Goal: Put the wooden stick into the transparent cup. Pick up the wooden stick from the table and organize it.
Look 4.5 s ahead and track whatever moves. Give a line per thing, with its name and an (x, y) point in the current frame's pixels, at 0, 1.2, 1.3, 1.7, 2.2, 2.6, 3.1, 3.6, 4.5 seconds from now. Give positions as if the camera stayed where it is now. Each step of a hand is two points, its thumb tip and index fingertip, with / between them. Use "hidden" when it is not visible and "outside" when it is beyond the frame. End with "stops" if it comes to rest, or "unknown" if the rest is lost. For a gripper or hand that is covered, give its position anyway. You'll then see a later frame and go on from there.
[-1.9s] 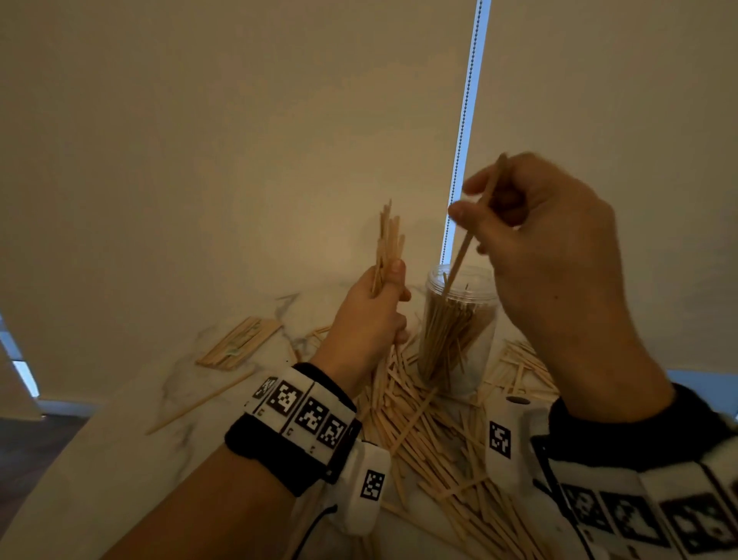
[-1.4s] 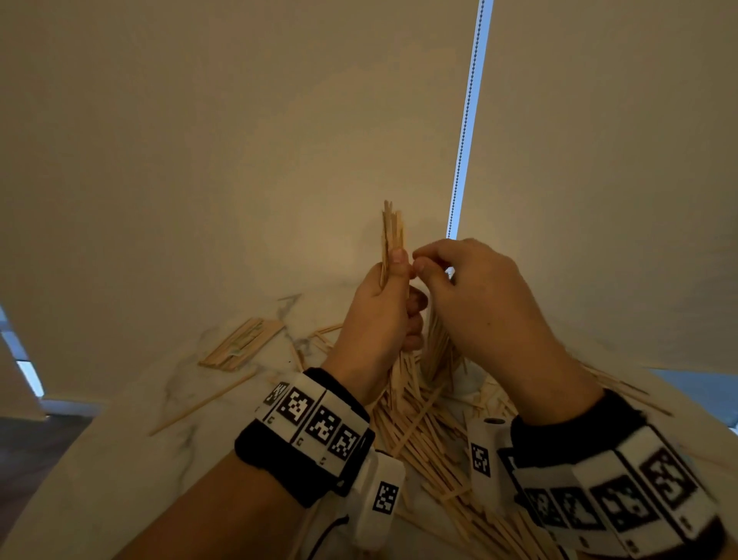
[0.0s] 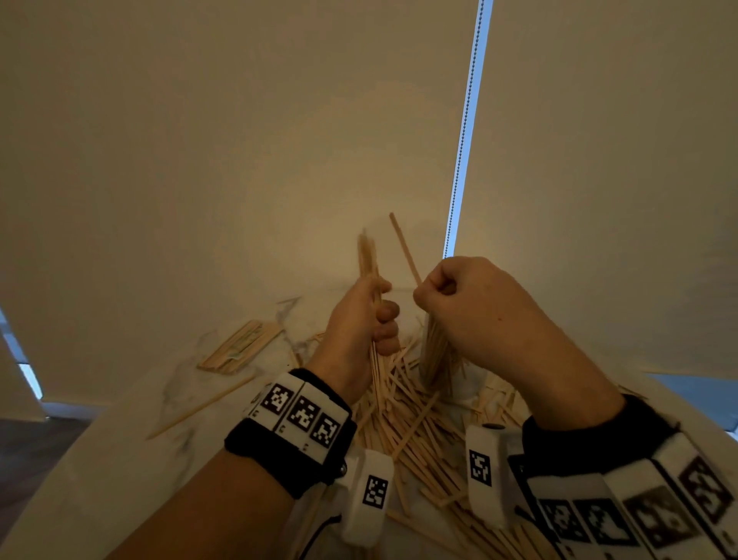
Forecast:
bundle of wooden sticks: (370, 283) (374, 267) (374, 270) (374, 285) (391, 310) (407, 325) (406, 312) (407, 306) (463, 301)
left hand: (383, 273)/(390, 288) (394, 266)/(410, 271) (399, 267)/(412, 273) (357, 235)/(336, 240) (364, 251)/(391, 243) (412, 261)/(438, 290) (406, 274)/(397, 305) (407, 268)/(402, 292) (492, 316)/(418, 262)
right hand: (420, 281)/(422, 297) (382, 304)/(381, 281) (386, 300)/(382, 293) (380, 312)/(392, 337) (387, 326)/(409, 351) (398, 340)/(398, 325) (417, 331)/(433, 307) (398, 313)/(432, 316) (481, 267)/(484, 263)

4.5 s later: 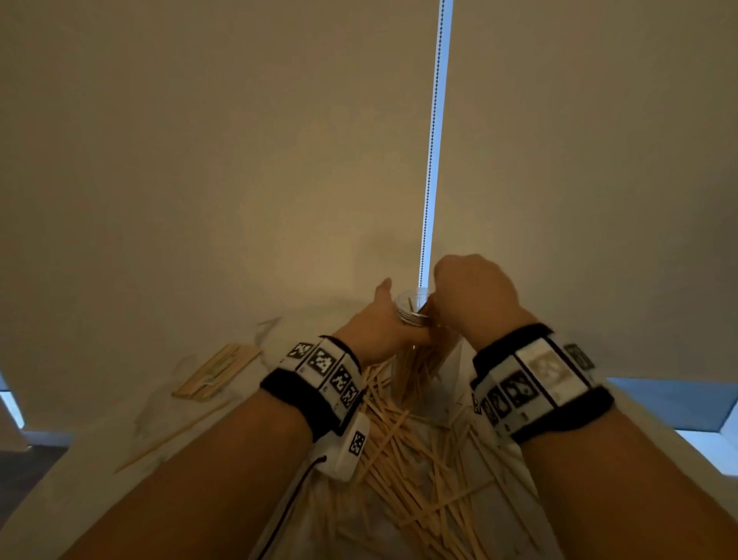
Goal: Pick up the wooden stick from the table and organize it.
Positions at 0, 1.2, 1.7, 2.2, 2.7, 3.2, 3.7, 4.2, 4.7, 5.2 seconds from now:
bundle of wooden sticks: hidden hidden hidden hidden hidden (437, 546) (440, 551) (413, 480) (375, 411) (343, 311)
small bunch of wooden sticks: hidden hidden hidden hidden hidden hidden hidden (256, 476) (286, 401) hidden
left hand: (451, 336)/(385, 283) (438, 353)/(422, 319) (343, 508)/(286, 492) (284, 546)/(265, 497) outside (346, 456)/(312, 450) (327, 447)/(311, 436) (273, 431)/(285, 460) (299, 356)/(304, 385) (359, 301)/(367, 327)
right hand: (442, 288)/(445, 284) (407, 298)/(415, 312) (421, 440)/(471, 460) (411, 559)/outside (424, 547)/(447, 559) (420, 545)/(459, 553) outside (419, 526)/(445, 530) (369, 435)/(381, 436) (352, 355)/(351, 366)

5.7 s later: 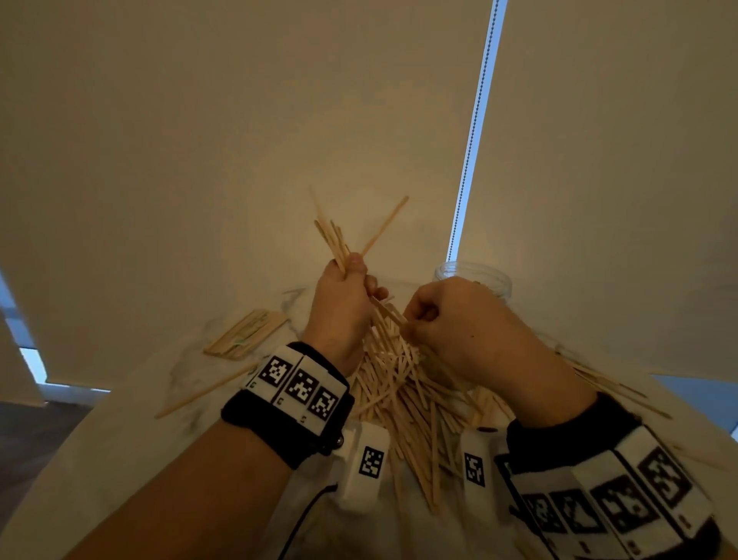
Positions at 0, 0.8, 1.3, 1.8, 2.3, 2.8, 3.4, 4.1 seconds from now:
bundle of wooden sticks: (346, 260) (394, 255) (393, 249) (455, 304) (368, 270) (390, 278) (423, 309) (433, 288)
left hand: (353, 255)/(369, 265) (408, 250)/(427, 276) (407, 250)/(418, 258) (483, 294)/(474, 330) (360, 233)/(374, 242) (382, 235)/(383, 240) (410, 259)/(432, 280) (413, 255)/(416, 288)
right hand: (402, 323)/(403, 328) (483, 231)/(480, 220) (428, 248)/(411, 253) (453, 234)/(436, 256) (382, 344)/(393, 327) (402, 305)/(417, 333) (410, 321)/(438, 341) (461, 251)/(463, 280)

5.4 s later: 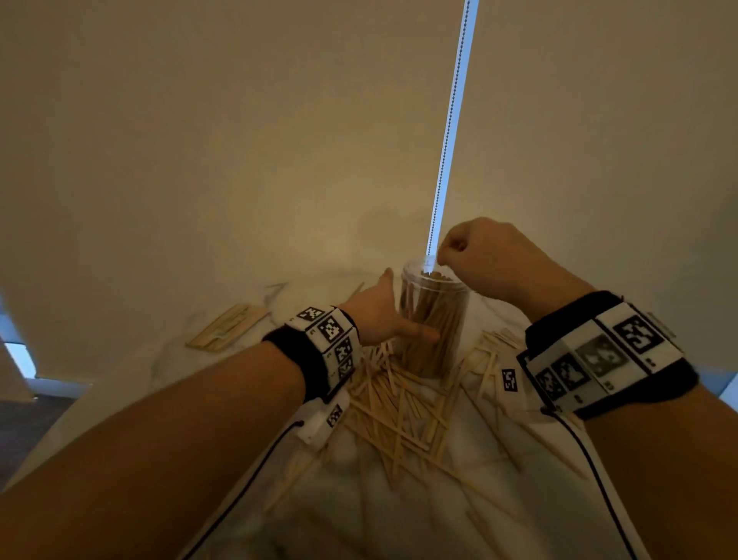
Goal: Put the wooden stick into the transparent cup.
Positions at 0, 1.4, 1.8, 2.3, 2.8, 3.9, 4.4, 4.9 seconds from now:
bundle of wooden sticks: hidden hidden outside outside (409, 454) (416, 470) (399, 443) (377, 379)
small bunch of wooden sticks: hidden hidden hidden hidden hidden hidden (291, 410) (290, 365)
flat wooden stick: hidden outside outside (289, 535) hidden hidden hidden hidden
left hand: (439, 335)/(389, 270) outside outside outside (296, 360)/(288, 389) (319, 391)/(312, 387) (302, 369)/(297, 406) (300, 356)/(315, 363)
right hand: (449, 245)/(440, 256) outside outside (417, 550)/(433, 554) (379, 411)/(403, 423) (383, 459)/(398, 445) (399, 437)/(406, 437) (385, 396)/(399, 400)

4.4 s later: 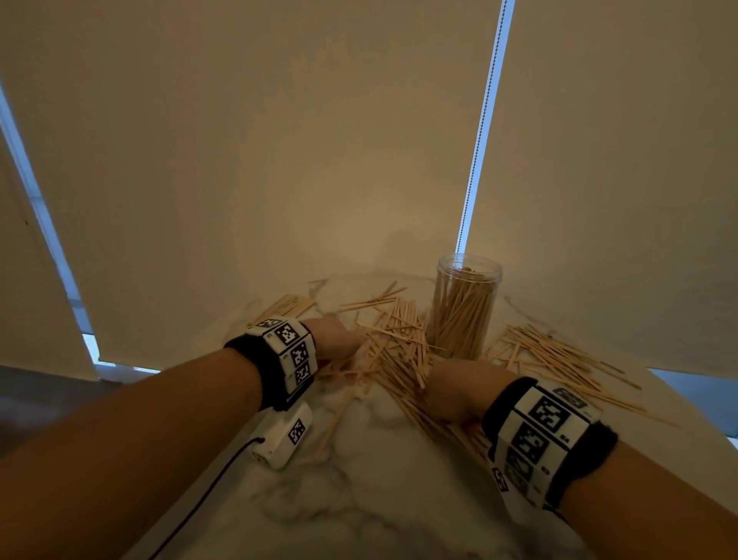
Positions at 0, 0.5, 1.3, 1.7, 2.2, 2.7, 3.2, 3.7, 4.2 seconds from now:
bundle of wooden sticks: (436, 404) (419, 349) (379, 261) (386, 258) (376, 241) (363, 224) (372, 216) (448, 253) (462, 266)
small bunch of wooden sticks: (344, 375) (342, 339) hidden hidden hidden hidden hidden hidden hidden
left hand: (353, 343)/(348, 372) (352, 331)/(363, 339) (390, 256)/(395, 268) (399, 252)/(403, 265) (387, 234)/(397, 259) (376, 210)/(375, 232) (394, 218)/(393, 236) (460, 273)/(447, 292) (471, 287)/(442, 309)
right hand: (437, 397)/(441, 402) (426, 361)/(437, 368) (382, 305)/(386, 310) (387, 302)/(405, 289) (383, 284)/(387, 298) (376, 322)/(396, 320) (388, 316)/(394, 318) (448, 213)/(489, 181) (500, 199)/(496, 183)

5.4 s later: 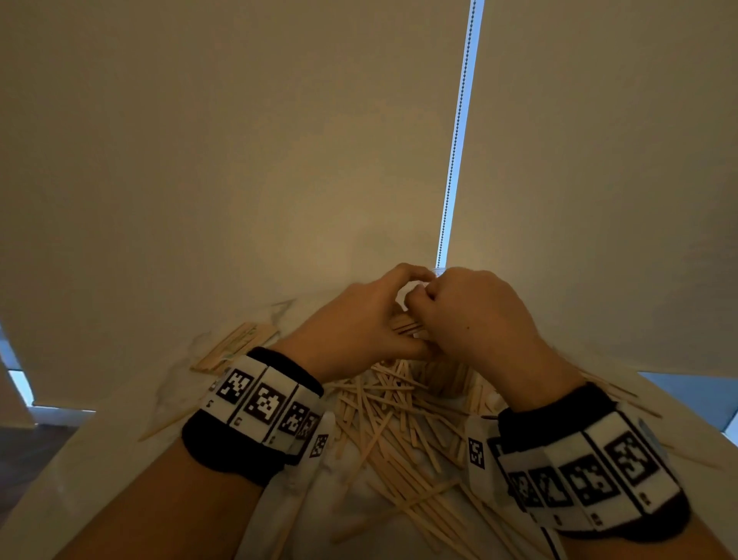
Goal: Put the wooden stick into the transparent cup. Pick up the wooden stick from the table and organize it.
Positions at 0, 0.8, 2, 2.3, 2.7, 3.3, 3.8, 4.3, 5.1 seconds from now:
bundle of wooden sticks: (405, 323) (389, 305) (492, 266) (472, 277) hidden hidden hidden hidden hidden
long wooden stick: (171, 423) (171, 423) (171, 423) (171, 423) (171, 423) (171, 423) (211, 405) hidden hidden
small bunch of wooden sticks: hidden hidden hidden hidden hidden hidden hidden outside (433, 517)
left hand: (446, 348)/(438, 273) (403, 259)/(396, 299) (417, 274)/(405, 278) (476, 320)/(407, 256) (471, 329)/(432, 270) (463, 359)/(427, 291) (202, 414)/(183, 409) (305, 476)/(282, 486) (352, 495)/(323, 474)
right hand: (417, 286)/(439, 322) (413, 247)/(422, 291) (542, 229)/(544, 275) (493, 233)/(511, 256) (471, 271)/(456, 272) (466, 263)/(463, 275) (476, 559)/(548, 532) (479, 559)/outside (380, 502)/(439, 487)

